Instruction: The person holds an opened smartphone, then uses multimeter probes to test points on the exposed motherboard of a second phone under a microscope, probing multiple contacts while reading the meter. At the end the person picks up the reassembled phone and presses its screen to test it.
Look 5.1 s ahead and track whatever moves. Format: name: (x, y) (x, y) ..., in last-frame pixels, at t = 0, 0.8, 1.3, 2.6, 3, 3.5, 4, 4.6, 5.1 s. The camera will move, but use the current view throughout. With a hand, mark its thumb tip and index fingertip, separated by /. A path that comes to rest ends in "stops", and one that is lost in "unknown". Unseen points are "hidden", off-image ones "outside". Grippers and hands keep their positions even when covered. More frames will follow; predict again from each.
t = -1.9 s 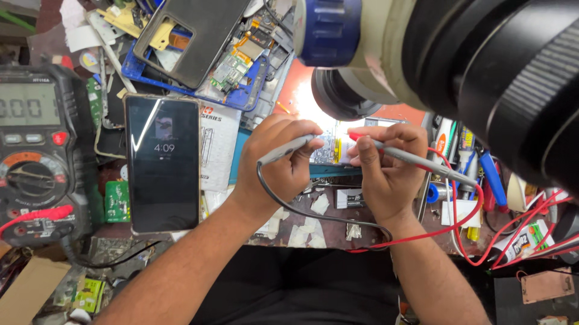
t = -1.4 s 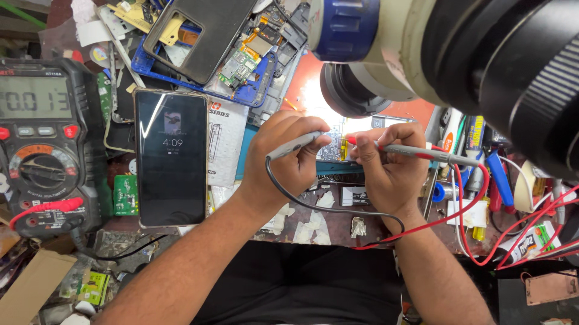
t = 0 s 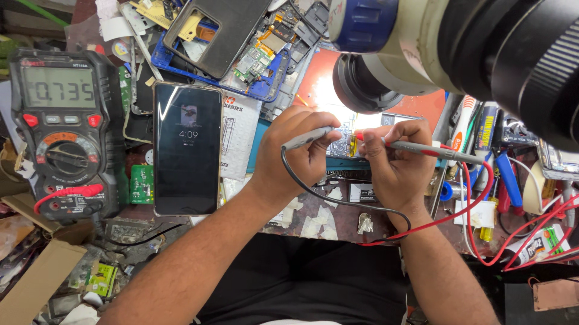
grey and red multimeter probe with red lead: (419, 148) (416, 149) (418, 151) (423, 149) (428, 150) (420, 164) (409, 159) (417, 150) (414, 150)
right hand: (371, 133)/(392, 137) (370, 133)/(391, 135) (368, 135)/(390, 137) (377, 131)/(401, 135) (380, 132)/(405, 130) (409, 140)/(393, 123) (377, 130)/(383, 121) (377, 135)/(370, 131) (370, 134)/(364, 130)

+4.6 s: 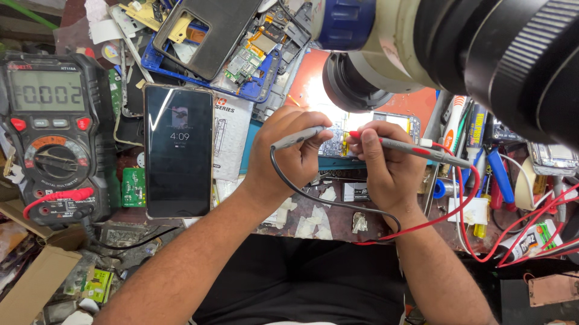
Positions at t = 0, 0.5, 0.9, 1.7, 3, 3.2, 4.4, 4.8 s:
grey multimeter probe with black lead: (299, 137) (300, 136) (300, 135) (312, 129) stops

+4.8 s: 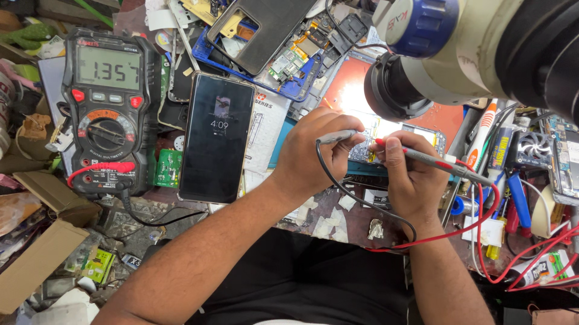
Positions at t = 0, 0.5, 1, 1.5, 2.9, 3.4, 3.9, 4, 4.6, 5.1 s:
grey multimeter probe with black lead: (337, 136) (338, 137) (338, 137) (338, 136) (338, 136) (338, 137) (334, 134) (332, 132) (320, 129) (318, 133)
grey and red multimeter probe with red lead: (432, 162) (433, 162) (434, 163) (434, 162) (433, 162) (433, 161) (447, 159) (478, 166) (488, 178) (483, 183)
right hand: (391, 140)/(386, 139) (392, 141)/(387, 139) (391, 141)/(386, 140) (392, 141)/(387, 139) (392, 141)/(387, 139) (392, 141)/(387, 138) (409, 136)/(402, 131) (447, 134)/(441, 125) (460, 152)/(452, 148) (456, 156)/(455, 153)

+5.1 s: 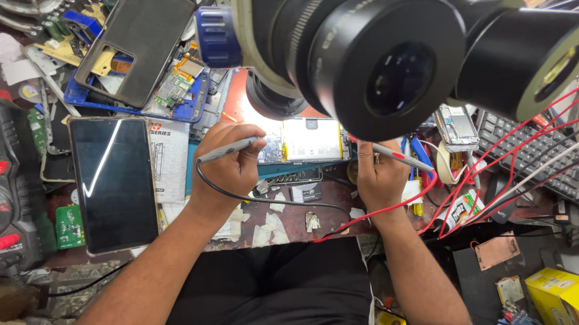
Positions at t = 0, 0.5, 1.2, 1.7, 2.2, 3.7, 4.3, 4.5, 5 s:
grey multimeter probe with black lead: (230, 149) (237, 145) (254, 136) (253, 137) (251, 139) (246, 142) (250, 139) (243, 143) (240, 144)
grey and red multimeter probe with red lead: (392, 154) (393, 152) (399, 145) (403, 147) (407, 147) (403, 150) (405, 149) (402, 151) (402, 153)
right hand: (364, 136)/(364, 134) (366, 133)/(362, 133) (371, 127)/(366, 132) (374, 130)/(367, 134) (379, 130)/(371, 132) (375, 131)/(369, 132) (377, 130)/(369, 133) (374, 133)/(368, 134) (372, 132)/(365, 133)

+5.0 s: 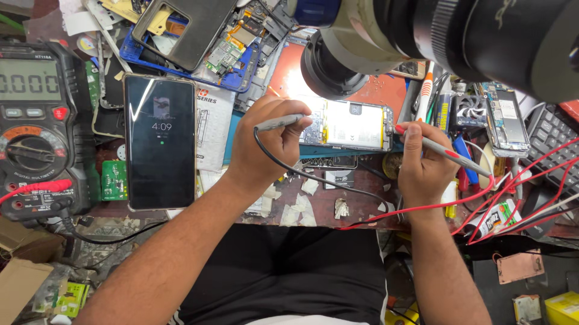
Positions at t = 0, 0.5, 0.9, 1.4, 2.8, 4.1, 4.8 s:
grey multimeter probe with black lead: (280, 122) (282, 122) (287, 120) (291, 119) (273, 126) (264, 113) (275, 111)
grey and red multimeter probe with red lead: (443, 152) (443, 151) (448, 150) (450, 149) (375, 162) (345, 157) (350, 154)
right hand: (414, 126)/(405, 127) (415, 126)/(406, 127) (416, 125)/(407, 130) (419, 123)/(409, 129) (342, 144)/(349, 129) (315, 136)/(321, 127) (321, 131)/(325, 125)

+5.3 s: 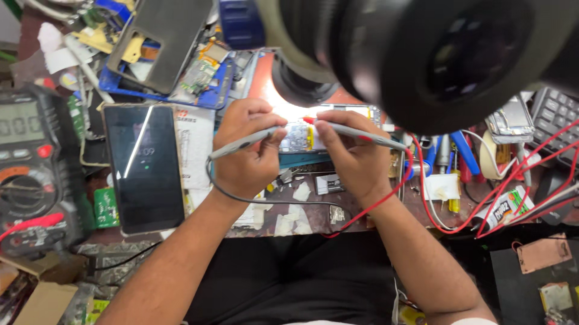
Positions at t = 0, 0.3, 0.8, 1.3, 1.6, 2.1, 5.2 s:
grey multimeter probe with black lead: (246, 142) (236, 146) (238, 145) (256, 136) (256, 136) (258, 147) (207, 322)
grey and red multimeter probe with red lead: (356, 134) (331, 130) (294, 126) (346, 136) (344, 137) (356, 140) outside
left hand: (284, 130)/(281, 122) (276, 132)/(275, 123) (277, 132)/(275, 125) (289, 127)/(283, 120) (290, 127)/(284, 118) (272, 121)/(275, 112) outside/(260, 296)
right hand: (321, 126)/(320, 118) (314, 145)/(312, 129) (305, 142)/(306, 128) (309, 126)/(314, 117) (310, 128)/(314, 118) (330, 123)/(332, 114) outside/(431, 320)

